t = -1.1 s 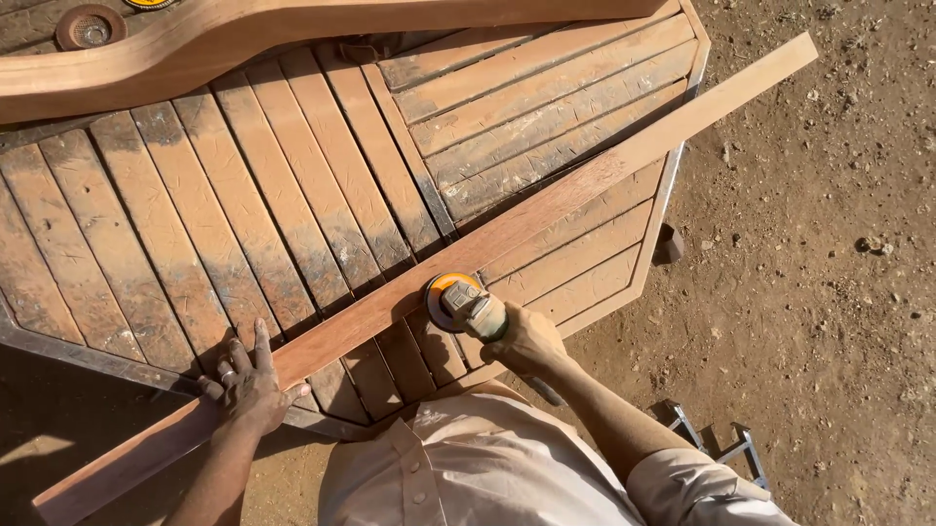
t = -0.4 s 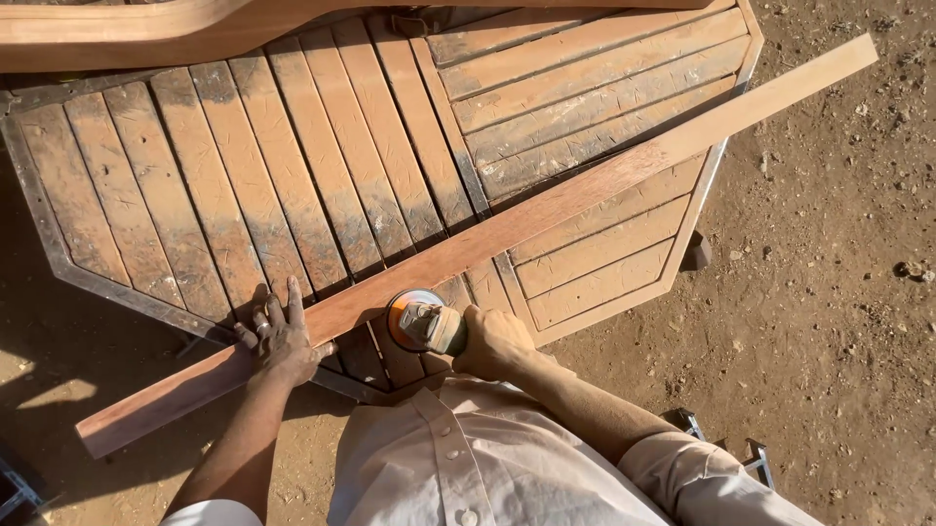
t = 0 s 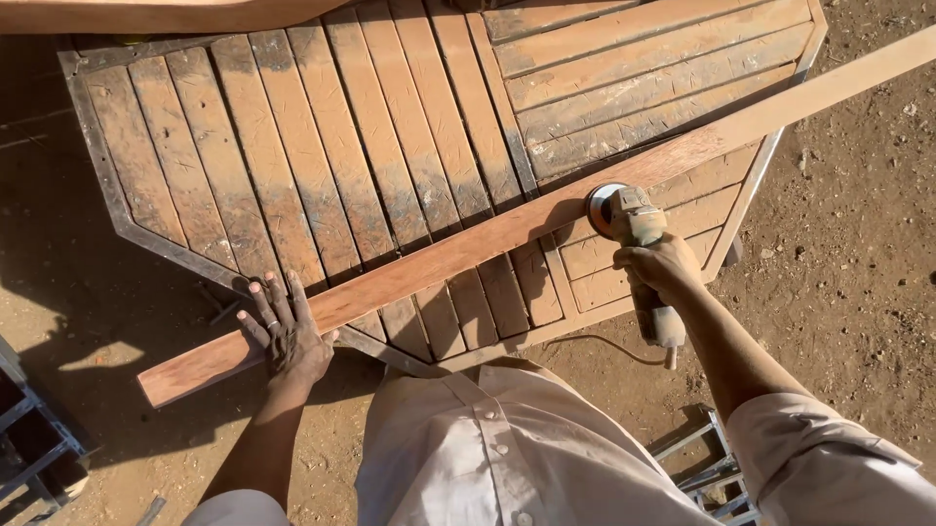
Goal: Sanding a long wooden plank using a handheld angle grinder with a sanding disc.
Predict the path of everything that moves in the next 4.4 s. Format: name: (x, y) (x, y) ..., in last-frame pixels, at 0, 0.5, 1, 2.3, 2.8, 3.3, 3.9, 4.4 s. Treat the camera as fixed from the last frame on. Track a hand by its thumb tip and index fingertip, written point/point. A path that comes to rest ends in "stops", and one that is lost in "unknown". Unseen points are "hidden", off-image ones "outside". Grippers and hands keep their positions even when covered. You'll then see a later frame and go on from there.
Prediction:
long straight wooden plank: (563, 206) (536, 218) (514, 226) (504, 227) (553, 205) (546, 208) (579, 213) (510, 248)
angle grinder with sanding disc: (645, 256) (513, 285) (380, 331) (470, 303) (489, 288) (583, 266) (674, 308) (585, 324)
left hand: (332, 331)/(288, 276) (288, 379)/(229, 323) (247, 410)/(172, 361) (201, 393)/(172, 359) (204, 387)/(155, 357) (404, 307)/(381, 252) (422, 306)/(410, 261) (299, 342)/(294, 326)
right hand: (609, 262)/(634, 254) (487, 308)/(518, 290) (373, 368)/(396, 322) (443, 333)/(471, 309) (468, 315)/(492, 288) (559, 286)/(582, 270) (637, 316)/(658, 314) (562, 331)/(583, 317)

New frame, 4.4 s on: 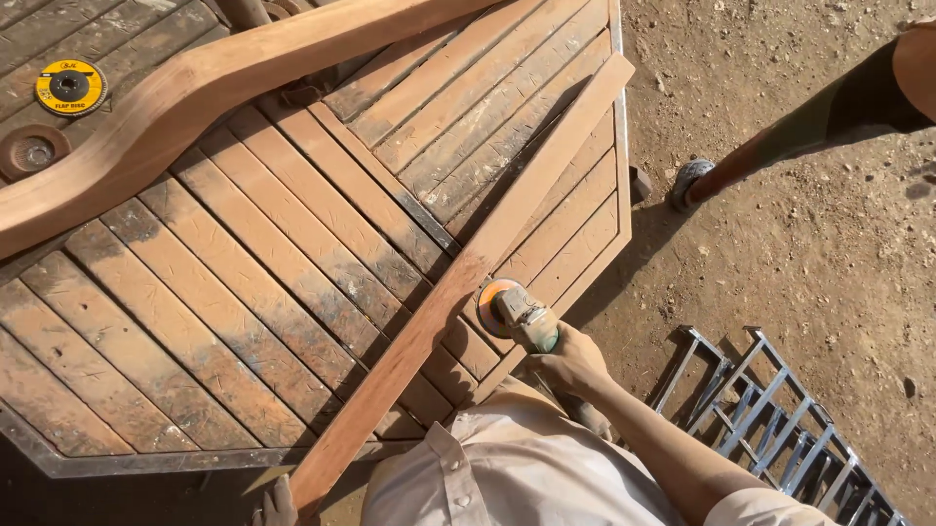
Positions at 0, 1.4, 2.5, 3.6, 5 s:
long straight wooden plank: (453, 288) (451, 294) (419, 328) (424, 325) (416, 341)
angle grinder with sanding disc: (544, 342) (551, 269) (491, 339) (564, 220) (579, 242)
left hand: (297, 477)/(285, 465) (399, 396)/(349, 364) (398, 394)/(339, 375) (391, 401)/(337, 386) (391, 402)/(340, 387)
right hand: (527, 361)/(540, 335) (528, 291)/(544, 276) (501, 366)/(509, 331) (542, 248)/(557, 231) (558, 272)/(572, 250)

